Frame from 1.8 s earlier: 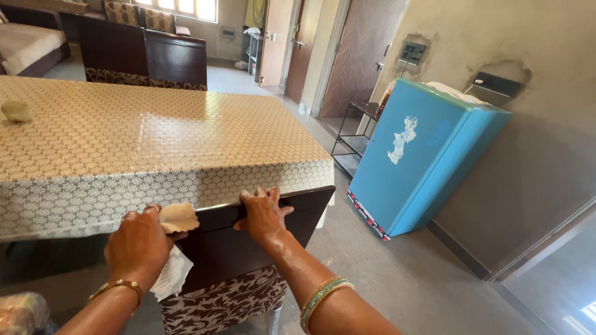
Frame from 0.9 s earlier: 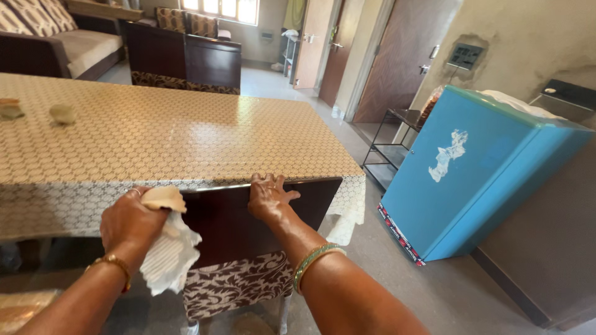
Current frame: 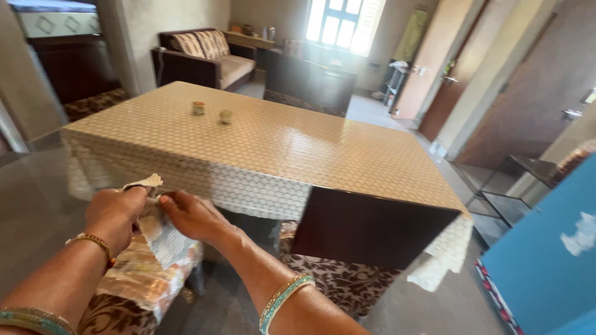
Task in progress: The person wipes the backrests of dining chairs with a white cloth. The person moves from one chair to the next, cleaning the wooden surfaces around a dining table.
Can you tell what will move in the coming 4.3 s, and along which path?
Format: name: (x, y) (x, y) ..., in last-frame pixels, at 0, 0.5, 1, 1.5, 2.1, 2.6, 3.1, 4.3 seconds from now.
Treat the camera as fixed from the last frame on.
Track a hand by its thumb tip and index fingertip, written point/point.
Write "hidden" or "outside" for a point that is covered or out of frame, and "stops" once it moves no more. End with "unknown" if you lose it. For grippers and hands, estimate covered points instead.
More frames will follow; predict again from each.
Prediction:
white cloth: (160, 228) (33, 259) outside outside outside outside (9, 212) outside
dark wooden dining chair with plastic-wrapped seat: (140, 288) (140, 288) outside outside outside (33, 272) (47, 267) (11, 251)
left hand: (141, 191)/(142, 210) (55, 206)/(33, 191) outside outside outside outside outside outside
right hand: (162, 201)/(167, 196) (43, 219)/(48, 222) outside outside outside (27, 255)/(36, 242) (32, 251)/(62, 240) outside

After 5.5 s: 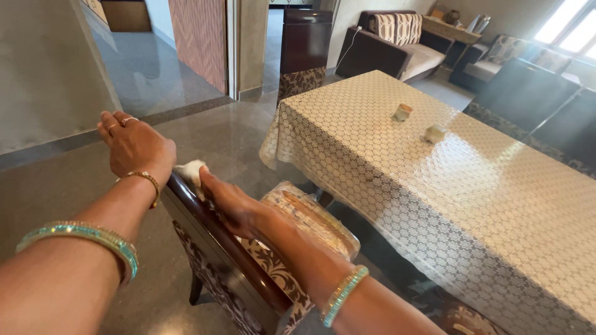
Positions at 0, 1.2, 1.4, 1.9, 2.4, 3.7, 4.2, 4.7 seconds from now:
white cloth: (191, 175) (223, 217) (228, 213) (256, 269) (220, 227) (219, 233) (191, 197) (207, 205)
dark wooden dining chair with plastic-wrapped seat: (247, 261) (268, 287) (270, 292) (267, 280) (260, 285) (252, 274) (250, 269) (255, 250)
left hand: (154, 138)/(113, 111) (188, 171)/(158, 134) (190, 170)/(187, 153) (199, 184)/(188, 194) (196, 175)/(198, 174) (181, 133)/(179, 132) (175, 143)/(152, 136) (175, 144)/(144, 134)
right hand: (204, 171)/(189, 200) (231, 244)/(225, 230) (231, 243)/(217, 229) (260, 289)/(252, 279) (224, 235)/(212, 263) (198, 217)/(193, 212) (191, 202)/(192, 190) (215, 192)/(196, 193)

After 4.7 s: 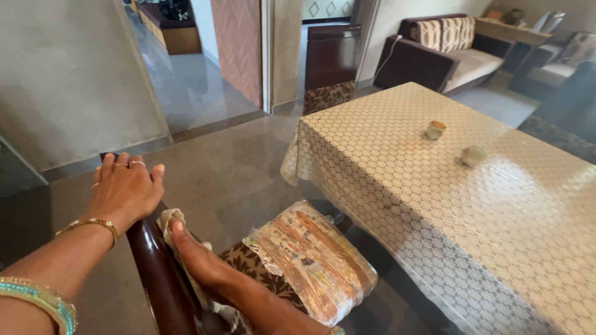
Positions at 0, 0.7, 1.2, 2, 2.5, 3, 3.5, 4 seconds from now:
white cloth: (175, 233) (181, 212) (198, 239) (199, 242) (202, 257) (210, 275) (198, 260) (116, 244)
dark wooden dining chair with plastic-wrapped seat: (237, 279) (233, 264) (235, 265) (234, 264) (234, 261) (237, 283) (237, 307) outside
left hand: (159, 168)/(136, 159) (186, 170)/(145, 150) (179, 178)/(151, 154) (175, 179)/(160, 158) (168, 188)/(162, 166) (156, 187)/(153, 170) (154, 178)/(153, 163) (61, 147)/(112, 154)
right hand: (178, 222)/(172, 218) (163, 169)/(138, 182) (182, 193)/(169, 200) (181, 180)/(162, 195) (189, 209)/(169, 220) (209, 240)/(207, 256) (187, 218)/(172, 249) (112, 274)/(91, 257)

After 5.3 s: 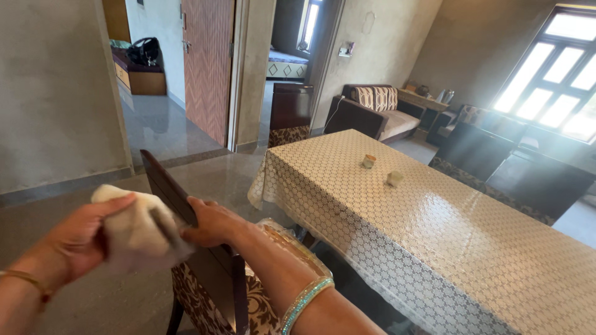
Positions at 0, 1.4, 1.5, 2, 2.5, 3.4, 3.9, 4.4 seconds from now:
white cloth: (140, 231) (193, 276) (193, 283) (199, 253) (165, 216) (179, 254) (144, 198) (167, 246)
dark wooden dining chair with plastic-wrapped seat: (219, 270) (235, 290) (236, 299) (229, 291) (207, 278) (186, 272) (187, 264) (197, 266)
left hand: (133, 198)/(139, 201) (187, 223)/(225, 225) (185, 232)/(227, 227) (215, 249)/(216, 245) (188, 212)/(188, 204) (179, 214)/(214, 227) (154, 163)/(174, 178) (168, 211)/(182, 232)
right hand: (184, 233)/(194, 196) (204, 220)/(214, 212) (209, 220)/(215, 207) (213, 212)/(223, 209) (196, 207)/(215, 227) (183, 200)/(197, 189) (185, 204)/(200, 191) (186, 202)/(201, 196)

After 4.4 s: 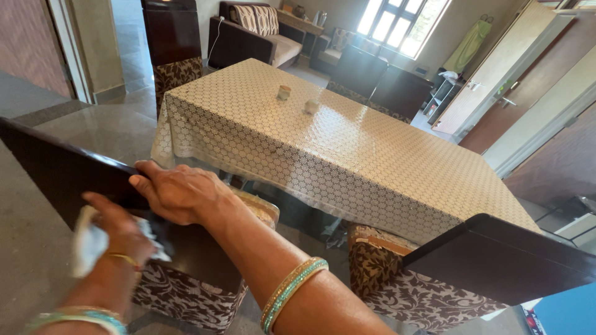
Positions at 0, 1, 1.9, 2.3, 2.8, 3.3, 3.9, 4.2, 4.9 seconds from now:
white cloth: (98, 240) (83, 214) (89, 187) (131, 191) (135, 193) (191, 193) (219, 171) (221, 156) (265, 155)
dark wooden dining chair with plastic-wrapped seat: (177, 247) (173, 260) (186, 250) (208, 253) (218, 264) (252, 259) (264, 238) (262, 219) (266, 201)
left hand: (83, 197)/(108, 217) (103, 155)/(105, 179) (167, 168)/(121, 174) (204, 176)/(147, 177) (206, 185)/(175, 179) (259, 186)/(223, 178) (278, 168)/(227, 157) (282, 157)/(232, 144) (280, 139)/(268, 138)
right hand: (133, 176)/(141, 164) (141, 169)/(155, 173) (191, 207)/(207, 189) (227, 203)/(253, 208) (231, 218)/(255, 222) (287, 216)/(308, 222) (299, 189)/(320, 196) (300, 166)/(318, 181) (307, 128)/(302, 140)

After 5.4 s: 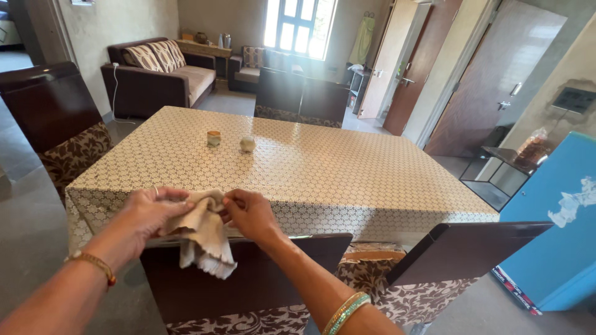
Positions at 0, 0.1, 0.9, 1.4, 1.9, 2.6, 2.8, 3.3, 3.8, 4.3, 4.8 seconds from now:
white cloth: (205, 233) (205, 233) (73, 228) outside outside (4, 126) (22, 125) (32, 90) (42, 90) (75, 91) (81, 87)
left hand: (199, 204)/(197, 200) (189, 204)/(189, 203) (34, 212)/(33, 211) outside outside outside outside outside (31, 75)/(37, 80) (49, 72)/(57, 81) (54, 67)/(60, 80)
right hand: (225, 200)/(219, 202) (217, 200)/(212, 202) (91, 202)/(97, 204) (11, 175)/(18, 177) outside (3, 106)/(23, 97) (22, 100)/(35, 106) (38, 71)/(40, 78) (37, 81)/(45, 84) (47, 83)/(74, 83) (56, 80)/(83, 80)

